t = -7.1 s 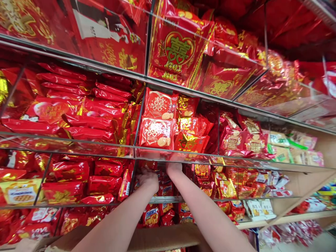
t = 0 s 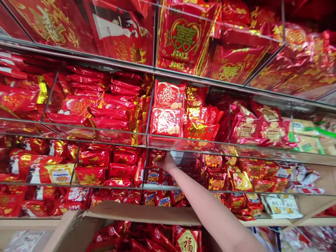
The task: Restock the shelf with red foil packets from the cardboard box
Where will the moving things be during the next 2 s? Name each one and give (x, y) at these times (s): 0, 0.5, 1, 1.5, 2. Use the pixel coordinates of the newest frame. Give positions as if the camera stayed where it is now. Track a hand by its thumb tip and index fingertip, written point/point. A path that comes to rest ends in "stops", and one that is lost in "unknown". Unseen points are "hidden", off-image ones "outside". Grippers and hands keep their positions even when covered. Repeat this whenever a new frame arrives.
red foil packet bunch with gold 福: (156, 158) (157, 162) (163, 168) stops
right hand: (157, 165)/(164, 154) (161, 167)/(162, 159) outside/(175, 240) outside outside

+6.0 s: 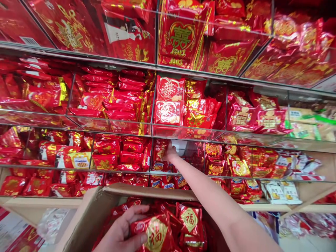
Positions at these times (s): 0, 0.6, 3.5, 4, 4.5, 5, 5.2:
red foil packet bunch with gold 福: (155, 235) (165, 221) (161, 148) (160, 149) (166, 154) stops
red foil packet with gold 福 diamond: (189, 220) (189, 220) (189, 220) (189, 220) (189, 220) (194, 214) (172, 215)
left hand: (147, 229)/(149, 209) (160, 221)/(154, 198) (105, 220)/(107, 208) unknown
right hand: (161, 160)/(169, 143) (170, 218)/(170, 205) (158, 160)/(170, 142) (158, 156)/(168, 141) (168, 230)/(163, 212) (171, 236)/(169, 217) (176, 227)/(176, 222)

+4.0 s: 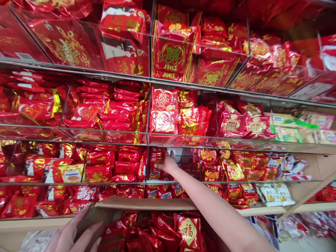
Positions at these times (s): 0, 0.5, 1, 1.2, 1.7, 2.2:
red foil packet bunch with gold 福: (157, 157) (163, 163) stops
red foil packet with gold 福 diamond: (188, 231) (188, 231) (194, 226) (172, 230) (181, 239) (173, 244)
right hand: (155, 165)/(165, 149) (168, 247)/(162, 226) outside/(169, 232) (176, 243)/(175, 237) (189, 215)/(189, 222) (182, 229)/(180, 218)

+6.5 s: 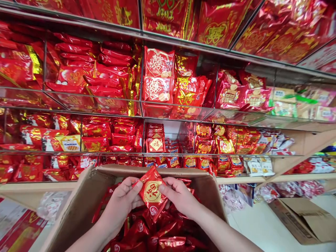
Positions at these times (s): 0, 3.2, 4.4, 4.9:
red foil packet with gold circle: (153, 193) (168, 132) (172, 130) (172, 130)
red foil packet with gold circle: hidden hidden (164, 209) (147, 201)
left hand: (144, 182)/(142, 186) (110, 176)/(113, 166) (161, 220)/(162, 189) (149, 199)/(148, 185)
right hand: (157, 187)/(155, 189) (169, 130)/(173, 130) (166, 199)/(169, 200) (170, 191)/(170, 192)

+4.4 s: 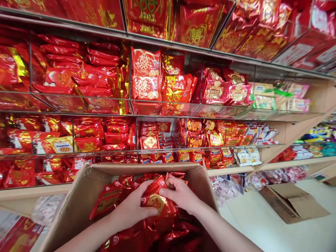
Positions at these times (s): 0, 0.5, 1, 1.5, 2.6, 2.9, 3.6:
red foil packet with gold circle: (158, 202) (142, 196) (139, 200) (154, 201) (162, 130) stops
red foil packet with gold emblem: hidden (165, 185) (167, 188) (155, 193) (162, 130) stops
left hand: (155, 212)/(155, 184) (143, 193)/(142, 181) (140, 195)/(140, 185) (150, 201)/(153, 197) unknown
right hand: (159, 192)/(162, 193) (163, 185)/(163, 186) (170, 187)/(168, 180) (159, 205)/(157, 190) (163, 128)/(166, 127) (166, 128)/(168, 127) (162, 127)/(164, 126)

